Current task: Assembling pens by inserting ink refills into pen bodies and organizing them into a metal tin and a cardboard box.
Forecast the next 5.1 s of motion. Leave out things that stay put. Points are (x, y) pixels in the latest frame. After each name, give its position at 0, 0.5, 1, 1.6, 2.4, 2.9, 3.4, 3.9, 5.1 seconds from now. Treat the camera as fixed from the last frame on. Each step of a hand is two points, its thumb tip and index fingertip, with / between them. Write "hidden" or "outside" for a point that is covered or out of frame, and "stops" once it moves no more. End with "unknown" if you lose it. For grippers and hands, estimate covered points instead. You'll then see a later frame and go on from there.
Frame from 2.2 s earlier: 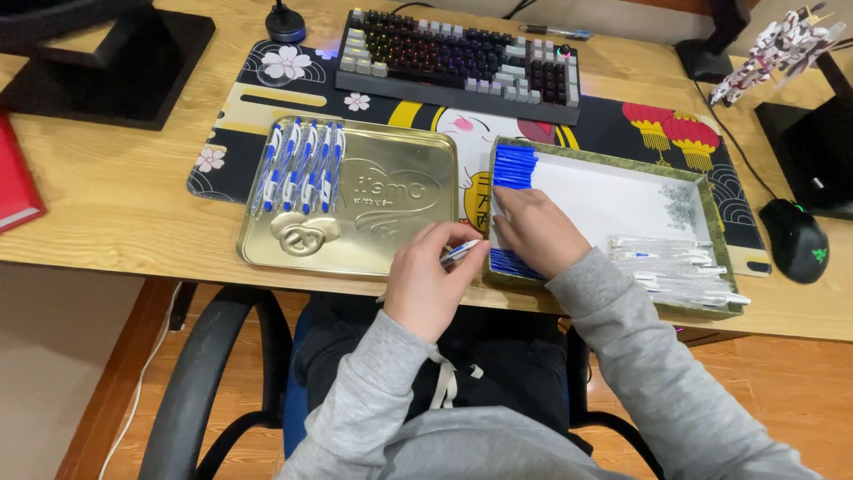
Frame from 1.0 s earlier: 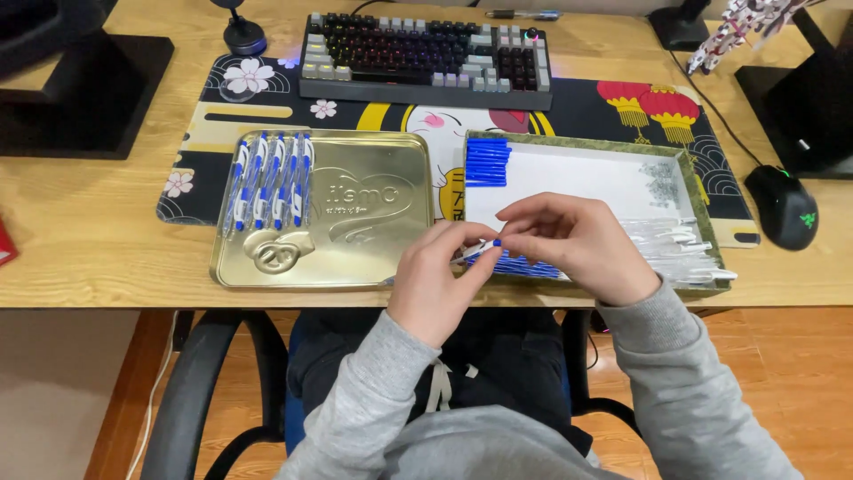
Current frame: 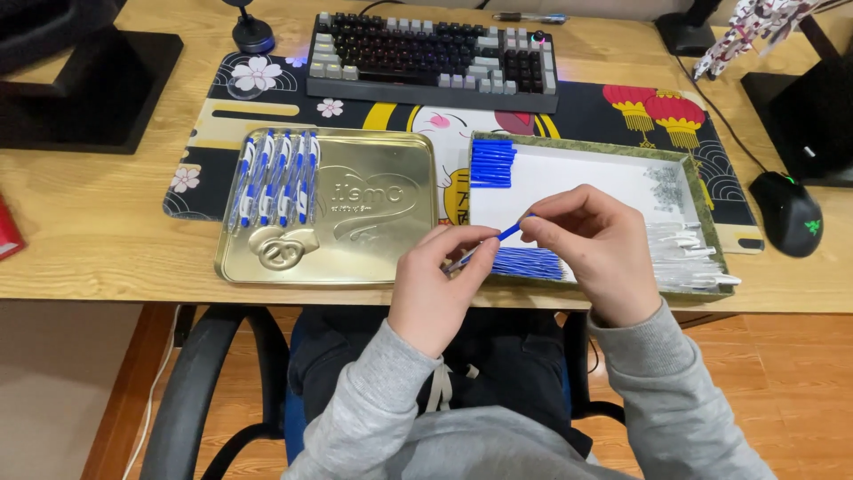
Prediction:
clear pen with white clip: (457, 263) (457, 264) (454, 227) (435, 224) (412, 213) (422, 227) (385, 238) (358, 180) (334, 165)
blue pen plunger: (513, 228) (491, 219) (468, 209) (437, 211) (411, 202) (421, 215) (381, 221) (368, 159) hidden
black computer mouse: (786, 213) (786, 213) (786, 213) (786, 213) (779, 201) (771, 198) (772, 203) (779, 201) (758, 189)
left hand: (494, 243)/(496, 234) (499, 246)/(492, 237) (466, 226)/(462, 214) (431, 230)/(427, 194) (411, 225)/(411, 187) (420, 232)/(399, 188) (389, 237)/(381, 209) (354, 193)/(346, 158) (327, 189)/(320, 199)
right hand: (523, 226)/(533, 210) (516, 241)/(500, 249) (555, 227)/(526, 217) (543, 240)/(522, 236) (768, 214)/(811, 183) (766, 207)/(787, 183) (764, 210)/(785, 183) (768, 207)/(797, 179) unknown

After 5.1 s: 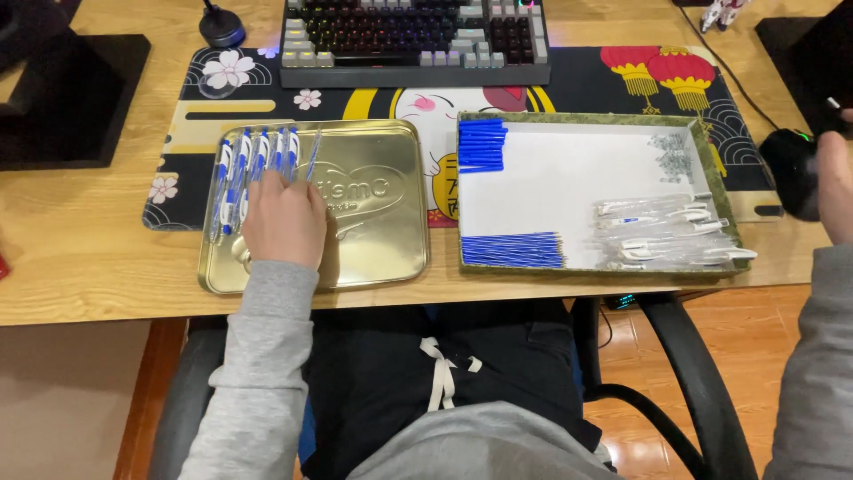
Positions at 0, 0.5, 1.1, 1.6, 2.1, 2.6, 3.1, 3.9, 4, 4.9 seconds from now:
clear pen with white clip: (311, 163) (298, 166) (288, 173) stops
clear pen with white clip: hidden hidden (651, 201) (540, 195) (443, 258) (430, 282) (447, 268) (442, 263) (441, 263) (433, 260)
left hand: (309, 187)/(303, 198) (309, 194)/(302, 194) (336, 187)/(340, 171) (506, 232)/(511, 204) (432, 242)/(435, 237) (445, 251)/(452, 260) (465, 273)/(476, 249) (465, 260)/(468, 238) (463, 263)/(466, 241) (458, 258)/(450, 240)

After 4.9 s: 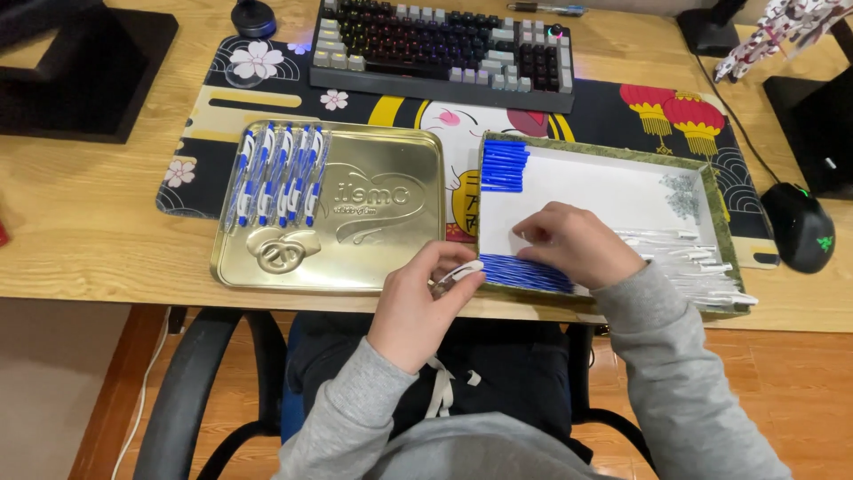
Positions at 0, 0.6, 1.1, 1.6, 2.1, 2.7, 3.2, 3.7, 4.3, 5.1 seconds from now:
clear pen with white clip: (454, 276) (447, 274) (445, 270) (440, 265) (445, 266) (438, 270) (433, 272) (439, 269) (453, 267) (452, 265)
thin blue ink refill: hidden (510, 231) (529, 207) (525, 212) hidden hidden hidden hidden hidden hidden
blue pen plunger: hidden hidden hidden hidden hidden (501, 195) (499, 202) (513, 201) (515, 249) (501, 235)
left hand: (479, 276)/(473, 258) (470, 271)/(471, 251) (475, 264)/(477, 256) (467, 256)/(470, 251) (470, 257)/(456, 224) (463, 258)/(456, 230) (462, 262)/(461, 245) (469, 258)/(471, 245) (482, 260)/(482, 246) (486, 251)/(482, 242)
right hand: (517, 252)/(523, 236) (525, 241)/(532, 234) (539, 193)/(557, 156) (557, 187)/(569, 176) (505, 202)/(526, 167) (502, 206)/(502, 181) (508, 205)/(502, 200) (513, 205)/(502, 174) (494, 253)/(484, 243) (507, 233)/(515, 217)

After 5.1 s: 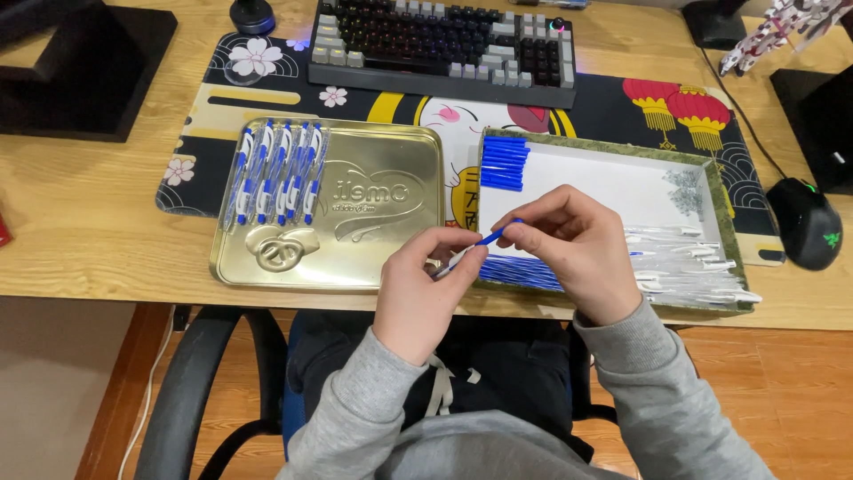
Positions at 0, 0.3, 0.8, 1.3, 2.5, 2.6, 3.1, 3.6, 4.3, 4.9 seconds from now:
clear pen with white clip: (449, 264) (454, 265) (464, 252) (508, 232) (345, 151) (340, 149) (333, 144) (335, 152) (323, 172) (323, 172)
blue pen plunger: (498, 233) (485, 244) hidden hidden hidden hidden hidden hidden hidden hidden
clear pen with white clip: hidden hidden hidden hidden hidden hidden (643, 232) (644, 229) (554, 174) (457, 218)
left hand: (483, 250)/(479, 240) (487, 250)/(482, 239) (495, 245)/(483, 238) (531, 230)/(531, 223) (349, 183)/(350, 170) (336, 174)/(341, 160) (332, 155)/(332, 147) (343, 157)/(348, 141) (528, 212)/(534, 182) (441, 230)/(434, 220)
right hand: (504, 231)/(512, 215) (490, 245)/(495, 239) (515, 258)/(486, 236) (621, 224)/(596, 210) (673, 207)/(665, 194) (674, 216)/(668, 201) (664, 239)/(657, 229) (659, 230)/(653, 232) (546, 190)/(543, 179) (637, 191)/(649, 211)

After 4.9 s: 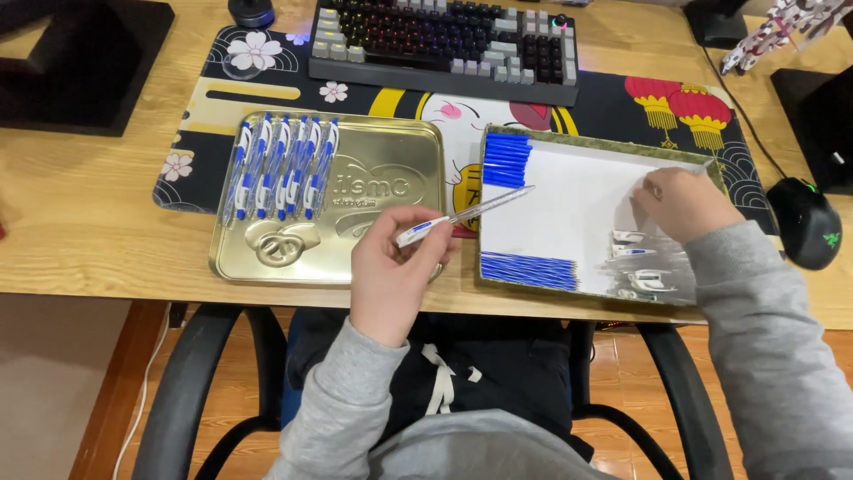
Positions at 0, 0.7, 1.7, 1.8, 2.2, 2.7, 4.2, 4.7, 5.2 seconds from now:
clear pen with white clip: (462, 216) (469, 220) (497, 257) (493, 259) (488, 260) (483, 256) (456, 246) (468, 254) (452, 232)
thin blue ink refill: hidden hidden hidden hidden hidden hidden (549, 228) (567, 217) (499, 222)
left hand: (448, 228)/(440, 218) (454, 230)/(449, 222) (520, 261)/(517, 244) (516, 261)/(512, 244) (505, 261)/(503, 247) (499, 260)/(498, 246) (484, 240)/(485, 237) (501, 251)/(496, 249) (489, 219)/(484, 208)
right hand: (641, 191)/(652, 210) (663, 174)/(661, 180) (536, 250)/(528, 239) (530, 250)/(522, 240) (528, 245)/(521, 241) (506, 241)/(504, 248) (562, 226)/(546, 231) (590, 198)/(561, 212) (527, 233)/(516, 223)

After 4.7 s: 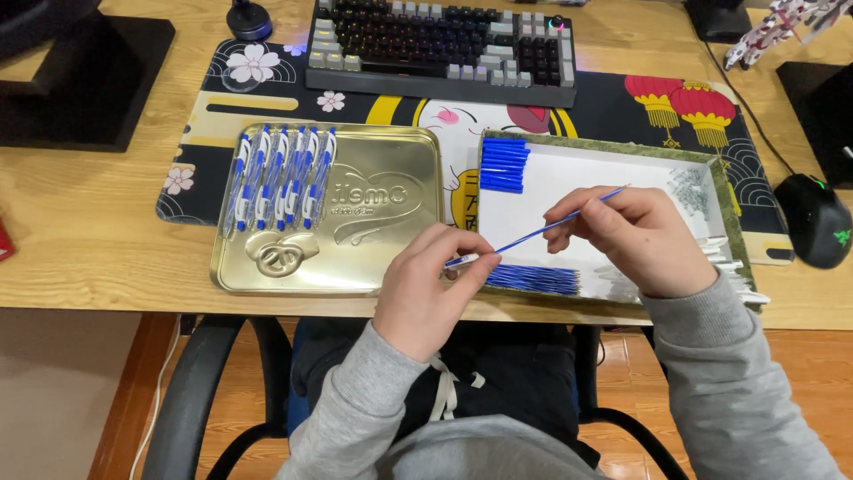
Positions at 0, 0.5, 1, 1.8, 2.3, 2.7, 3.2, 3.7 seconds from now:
clear pen with white clip: (460, 261) (442, 240) (440, 243) (435, 262) (450, 275) (440, 282) (414, 279) (421, 343)
thin blue ink refill: (560, 221) (492, 228) (547, 421) hidden hidden hidden hidden hidden
left hand: (492, 258)/(488, 255) (478, 227)/(472, 215) (465, 231)/(463, 227) (461, 255)/(465, 251) (475, 270)/(478, 266) (466, 275)/(469, 269) (441, 273)/(444, 268) (444, 342)/(448, 334)
right hand: (581, 202)/(553, 216) (520, 238)/(508, 229) (476, 261)/(469, 242) (470, 398)/(464, 378) (445, 401)/(422, 367) (417, 413)/(404, 398) (438, 418)/(429, 368) (505, 411)/(494, 363)

